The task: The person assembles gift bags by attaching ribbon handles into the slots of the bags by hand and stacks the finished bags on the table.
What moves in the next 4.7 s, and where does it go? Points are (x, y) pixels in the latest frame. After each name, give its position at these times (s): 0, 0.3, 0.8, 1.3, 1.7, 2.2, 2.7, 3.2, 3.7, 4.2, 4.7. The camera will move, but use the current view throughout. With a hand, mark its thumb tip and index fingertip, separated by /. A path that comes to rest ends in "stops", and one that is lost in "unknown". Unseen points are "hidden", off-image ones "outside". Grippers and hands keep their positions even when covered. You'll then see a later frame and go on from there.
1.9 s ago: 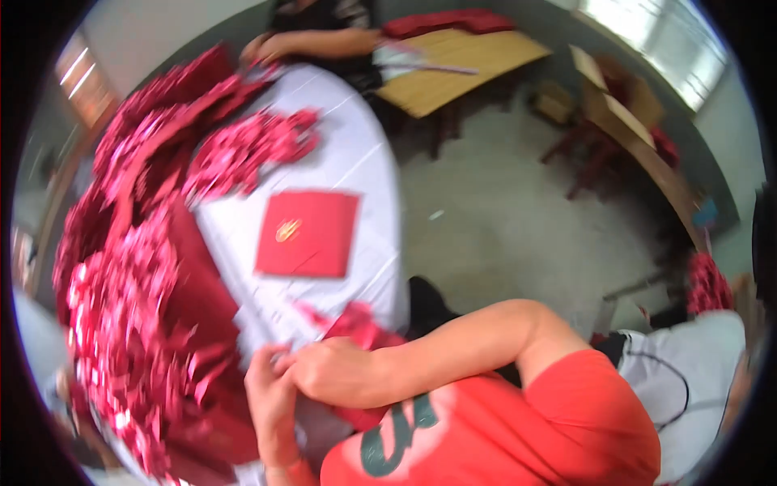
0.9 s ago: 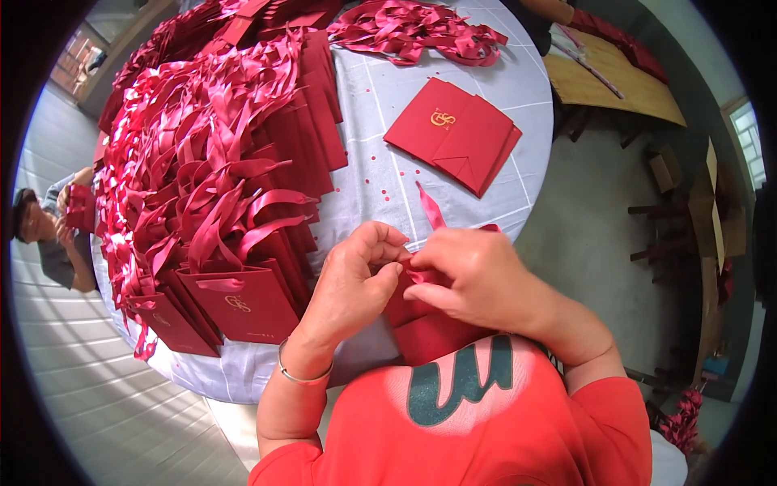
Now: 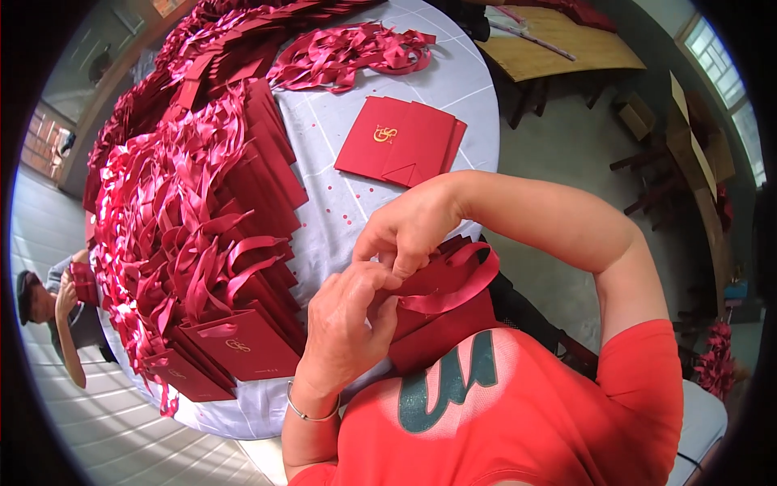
red paper gift bag with gold logo: (439, 313) (436, 315) (433, 316) (428, 309) (427, 310) (430, 307) (427, 305) (425, 306) (417, 316) (383, 303) (384, 295)
pink satin ribbon handle: (454, 295) (451, 298) (439, 294) (439, 280) (439, 284) (446, 286) (437, 281) (430, 279) (416, 271) (407, 249) (399, 262)
left hand: (384, 298)/(390, 283) (378, 298)/(386, 287) (381, 302)/(382, 288) (391, 306)/(398, 290) (385, 303)/(392, 293) (389, 306)/(394, 294) (385, 299)/(390, 289) (384, 298)/(388, 288) (365, 292)/(375, 272) (359, 244)/(379, 244) (382, 326)/(375, 296)
right hand: (397, 284)/(373, 284) (394, 286)/(366, 280) (384, 278)/(365, 264) (425, 219)/(417, 214) (384, 201)/(370, 197) (382, 248)/(371, 248) (395, 242)/(375, 235) (376, 217)/(371, 216) (399, 216)/(387, 215) (443, 220)/(432, 215) (425, 237)/(407, 242)

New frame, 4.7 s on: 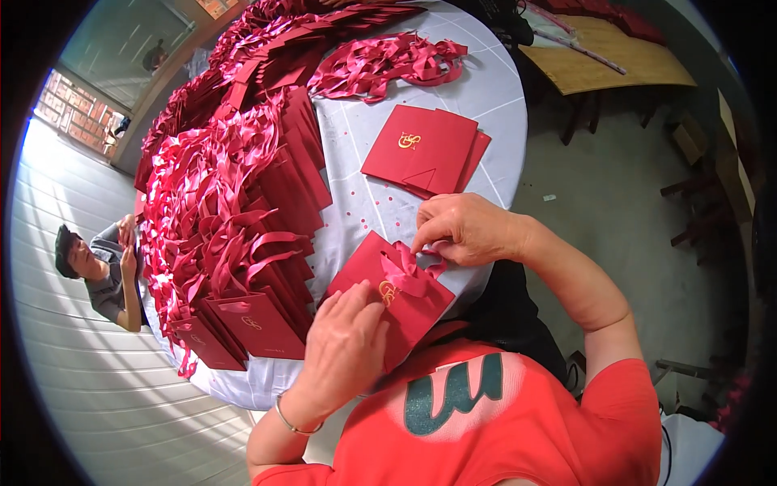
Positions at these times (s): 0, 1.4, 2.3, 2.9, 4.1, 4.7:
pink satin ribbon handle: (410, 270) (436, 269) (430, 265) (441, 264) (445, 245) (451, 249)
left hand: (383, 327)/(380, 299) (407, 361)/(395, 293) (405, 320)/(400, 283) (404, 319)/(404, 278) (411, 315)/(384, 271) (410, 316)/(385, 272)
right hand: (440, 248)/(420, 252) (489, 241)/(477, 235) (463, 242)/(453, 230) (482, 222)/(473, 211) (485, 212)/(471, 204) (489, 213)/(485, 206)

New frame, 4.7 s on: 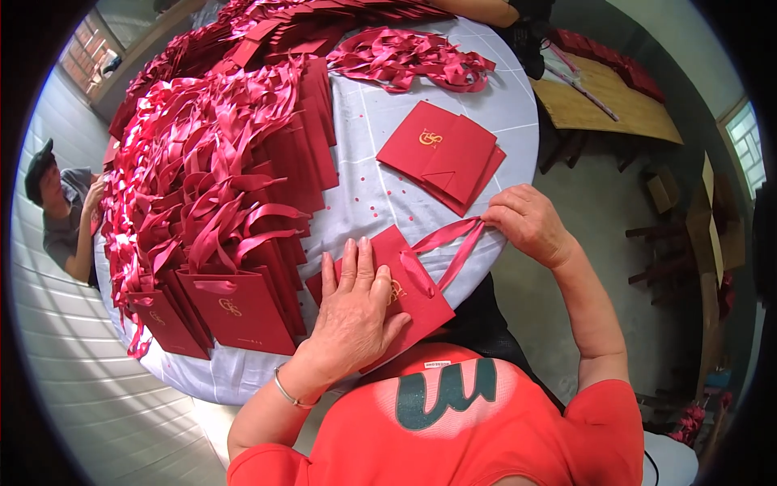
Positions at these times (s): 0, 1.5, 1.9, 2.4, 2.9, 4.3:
red paper gift bag with gold logo: (388, 295) (406, 291) (393, 251) (413, 250) (412, 255) (402, 251)
pink satin ribbon handle: (444, 253) (446, 262) (338, 189) stops
pink satin ribbon handle: hidden hidden hidden hidden (391, 52) (494, 131)
left hand: (400, 316)/(381, 268) (421, 351)/(404, 272) (353, 271)/(316, 226) (384, 275)/(361, 227) (388, 272)/(365, 233) (398, 287)/(373, 232)
right hand: (493, 224)/(492, 217) (480, 244)/(464, 238) (379, 112)/(370, 103) (423, 82)/(421, 72) (376, 47)/(389, 56) (551, 23)/(520, 4)

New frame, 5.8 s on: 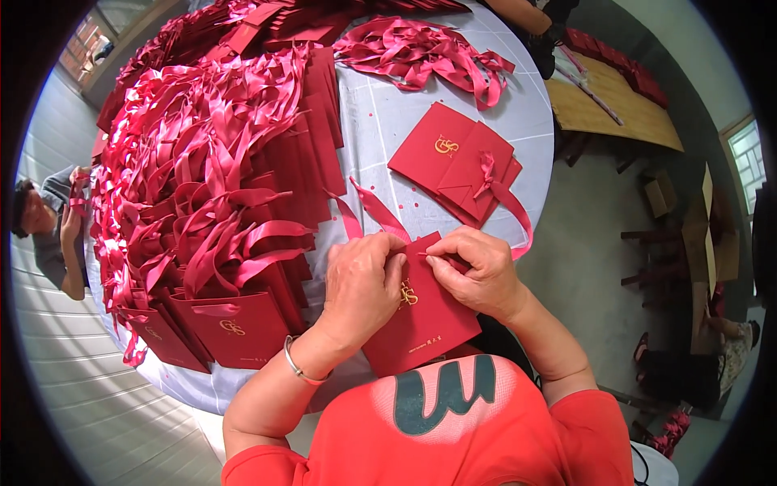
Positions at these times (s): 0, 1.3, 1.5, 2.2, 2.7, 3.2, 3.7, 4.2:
red paper gift bag with gold logo: (419, 306) (424, 320) (432, 327) (444, 335) (437, 337) stops
pink satin ribbon handle: (517, 215) (508, 213) (496, 276) (503, 286) (464, 281) (468, 287) (488, 288) (536, 325)
left hand: (403, 259)/(397, 249) (405, 266)/(402, 262) (419, 278)/(417, 273) (437, 300)/(440, 296) (428, 293)/(429, 288) (429, 295)/(429, 288) (428, 293)/(436, 278) (433, 287)/(432, 280)
right hand: (434, 258)/(434, 251) (428, 261)/(433, 252) (428, 259)/(437, 252) (434, 290)/(450, 289) (403, 203)/(409, 203) (455, 231)/(448, 221) (502, 300)/(503, 288) (552, 363)/(531, 333)

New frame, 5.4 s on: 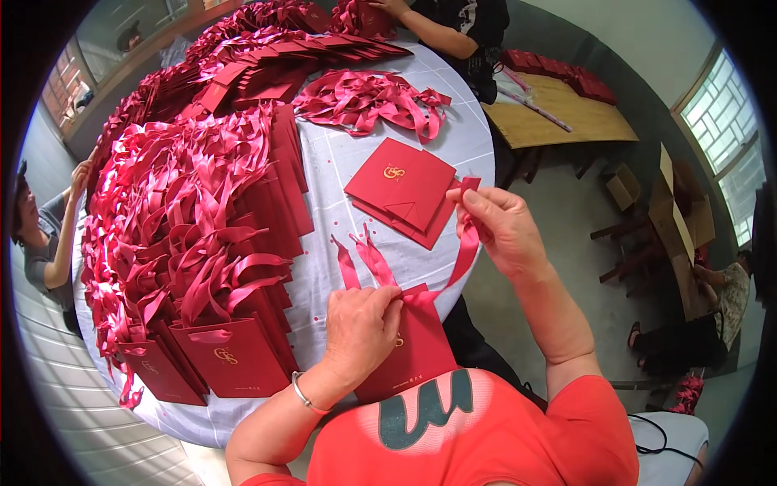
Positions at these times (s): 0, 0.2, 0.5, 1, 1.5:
pink satin ribbon handle: (465, 258) (449, 284) (403, 291) (399, 295) (397, 294)
left hand: (398, 305)/(395, 298) (394, 300)/(394, 277) (403, 294)/(398, 280) (393, 294)/(393, 291) (386, 290)/(391, 283)
right hand: (471, 193)/(449, 196) (438, 230)/(430, 221) (414, 284)/(399, 259) (411, 266)/(408, 253) (405, 273)/(402, 266)

